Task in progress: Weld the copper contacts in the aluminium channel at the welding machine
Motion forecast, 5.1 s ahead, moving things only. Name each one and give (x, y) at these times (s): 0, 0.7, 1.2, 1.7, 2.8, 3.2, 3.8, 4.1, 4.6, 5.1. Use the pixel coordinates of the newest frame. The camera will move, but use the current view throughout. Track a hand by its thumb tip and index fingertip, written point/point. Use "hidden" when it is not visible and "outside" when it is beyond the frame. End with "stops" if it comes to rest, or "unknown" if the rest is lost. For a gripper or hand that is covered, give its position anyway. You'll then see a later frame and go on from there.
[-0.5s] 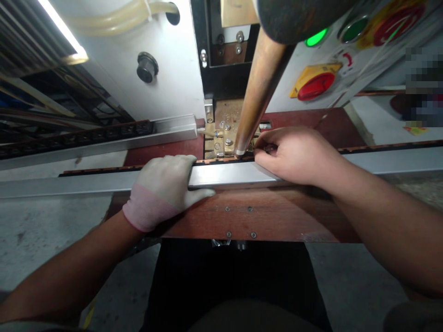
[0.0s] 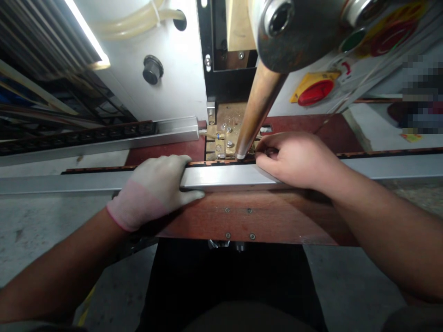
aluminium channel with copper contacts: (225, 173) (224, 175) (226, 183) (227, 182) (228, 175) (229, 174) (227, 174) stops
thin brazing rod: (331, 117) (329, 119) (327, 126) (329, 125) (327, 122) (328, 121) (326, 122) (329, 120) (327, 119) (327, 124)
left hand: (200, 191)/(189, 173) (198, 191)/(184, 176) (210, 194)/(193, 176) (213, 195)/(195, 177) (213, 190)/(197, 170) (215, 190)/(197, 169) (214, 191)/(197, 169) (204, 191)/(195, 171) (198, 190)/(184, 175) (201, 192)/(186, 175)
right hand: (256, 154)/(254, 156) (258, 155)/(257, 160) (254, 158)/(264, 169) (254, 159)/(266, 169) (258, 154)/(256, 159) (257, 154)/(256, 158) (258, 154)/(257, 159) (258, 154)/(257, 158) (258, 154)/(256, 157) (258, 155)/(263, 164)

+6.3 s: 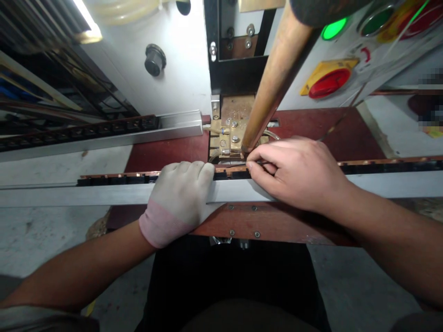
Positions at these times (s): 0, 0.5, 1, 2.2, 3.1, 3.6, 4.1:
aluminium channel with copper contacts: (231, 187) (232, 186) (234, 181) (234, 175) (235, 170) (234, 175) (235, 186)
thin brazing rod: (335, 126) (338, 122) (338, 119) (337, 121) (341, 114) (339, 118) (337, 120)
left hand: (223, 194)/(206, 181) (224, 194)/(207, 179) (219, 192)/(207, 177) (208, 192)/(192, 173) (203, 186)/(190, 170) (203, 190)/(189, 175) (219, 192)/(204, 177)
right hand: (253, 162)/(249, 169) (255, 158)/(249, 164) (262, 157)/(267, 168) (264, 155)/(269, 164) (267, 150)/(267, 156) (266, 152)/(275, 164) (254, 164)/(250, 175)

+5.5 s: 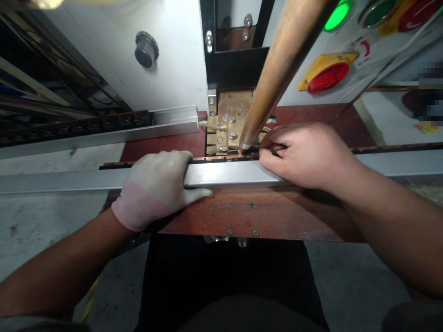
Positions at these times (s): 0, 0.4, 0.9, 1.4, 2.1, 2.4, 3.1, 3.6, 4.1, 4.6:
aluminium channel with copper contacts: (234, 172) (233, 169) (234, 168) (233, 169) (232, 173) (235, 183) (236, 174) (237, 175) (237, 167) (237, 168)
left hand: (203, 187)/(185, 170) (205, 186)/(187, 167) (199, 185)/(183, 168) (197, 185)/(180, 172) (202, 190)/(185, 175) (213, 193)/(196, 177) (208, 190)/(196, 172) (206, 190)/(192, 171) (208, 184)/(193, 164) (200, 184)/(185, 167)
right hand: (262, 150)/(267, 160) (263, 147)/(263, 155) (262, 148)/(266, 156) (262, 149)/(267, 157) (257, 151)/(272, 166) (258, 154)/(257, 165) (263, 152)/(272, 163) (265, 153)/(274, 160) (260, 148)/(259, 152) (262, 147)/(266, 155)

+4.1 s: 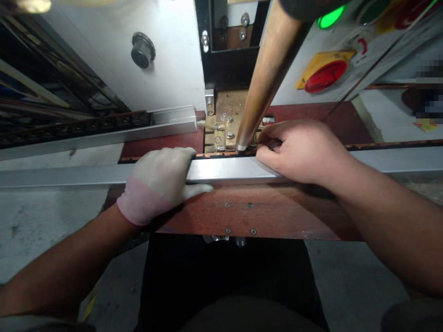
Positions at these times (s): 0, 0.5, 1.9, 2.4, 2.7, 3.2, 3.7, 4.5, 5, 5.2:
aluminium channel with copper contacts: (235, 167) (235, 169) (235, 180) (236, 172) (239, 172) (237, 168) (237, 168) (238, 170) (236, 182) (237, 183)
left hand: (207, 184)/(191, 164) (198, 184)/(183, 168) (221, 191)/(201, 171) (206, 189)/(194, 169) (204, 188)/(188, 170) (205, 185)/(189, 166) (200, 185)/(186, 168) (197, 188)/(180, 172) (208, 190)/(195, 176) (206, 188)/(197, 176)
right hand: (257, 148)/(257, 152) (260, 147)/(264, 155) (257, 154)/(259, 162) (259, 151)/(267, 161) (260, 152)/(265, 161) (260, 148)/(261, 155) (260, 149)/(262, 155) (258, 153)/(262, 161) (256, 156)/(254, 166) (255, 155)/(253, 165)

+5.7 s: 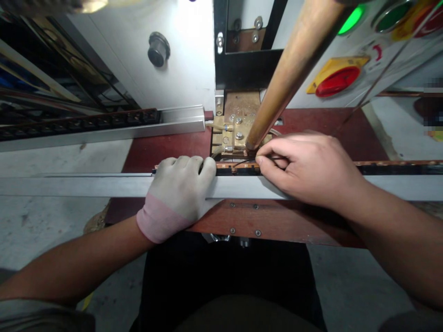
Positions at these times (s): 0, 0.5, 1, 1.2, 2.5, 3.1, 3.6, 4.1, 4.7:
aluminium channel with copper contacts: (242, 184) (242, 182) (244, 182) (243, 183) (252, 184) (251, 186) stops
left hand: (221, 193)/(206, 168) (222, 194)/(216, 161) (218, 187)/(221, 163) (215, 186)/(223, 162) (238, 194)/(231, 165) (241, 195)/(233, 166) (241, 199)/(234, 168) (239, 197)/(232, 169) (243, 199)/(233, 167)
right hand: (261, 156)/(257, 162) (264, 159)/(261, 168) (260, 159)/(254, 164) (260, 161)/(255, 169) (256, 162)/(248, 167) (258, 165)/(253, 172) (262, 169)/(260, 177) (265, 169)/(269, 177) (264, 171)/(269, 178)

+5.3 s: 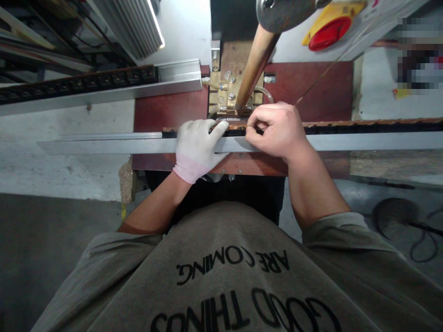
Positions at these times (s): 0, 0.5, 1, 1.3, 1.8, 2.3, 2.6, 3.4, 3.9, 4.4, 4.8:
aluminium channel with copper contacts: (241, 142) (240, 142) (240, 142) (241, 137) (242, 129) (241, 126) (241, 124) (241, 122) (242, 122) (242, 128) (241, 126)
thin brazing rod: (313, 86) (312, 84) (310, 85) (309, 92) (306, 90) (257, 107) (259, 106) (263, 97) (314, 77) (266, 104) (264, 105)
left hand: (232, 150)/(225, 126) (232, 150)/(225, 126) (229, 149)/(222, 125) (222, 146)/(204, 129) (223, 144)/(207, 123) (222, 139)/(208, 117) (223, 139)/(209, 117) (223, 137)/(208, 118) (221, 137)/(208, 114) (223, 141)/(207, 120) (206, 142)/(193, 118)
right hand: (248, 129)/(250, 135) (249, 129)/(251, 136) (247, 129)/(247, 133) (247, 124)/(244, 128) (249, 114)/(245, 118) (248, 111)/(246, 112) (249, 110)/(248, 111) (250, 102)/(249, 105) (249, 102)/(249, 105) (254, 110)/(256, 112) (252, 111)/(256, 114)

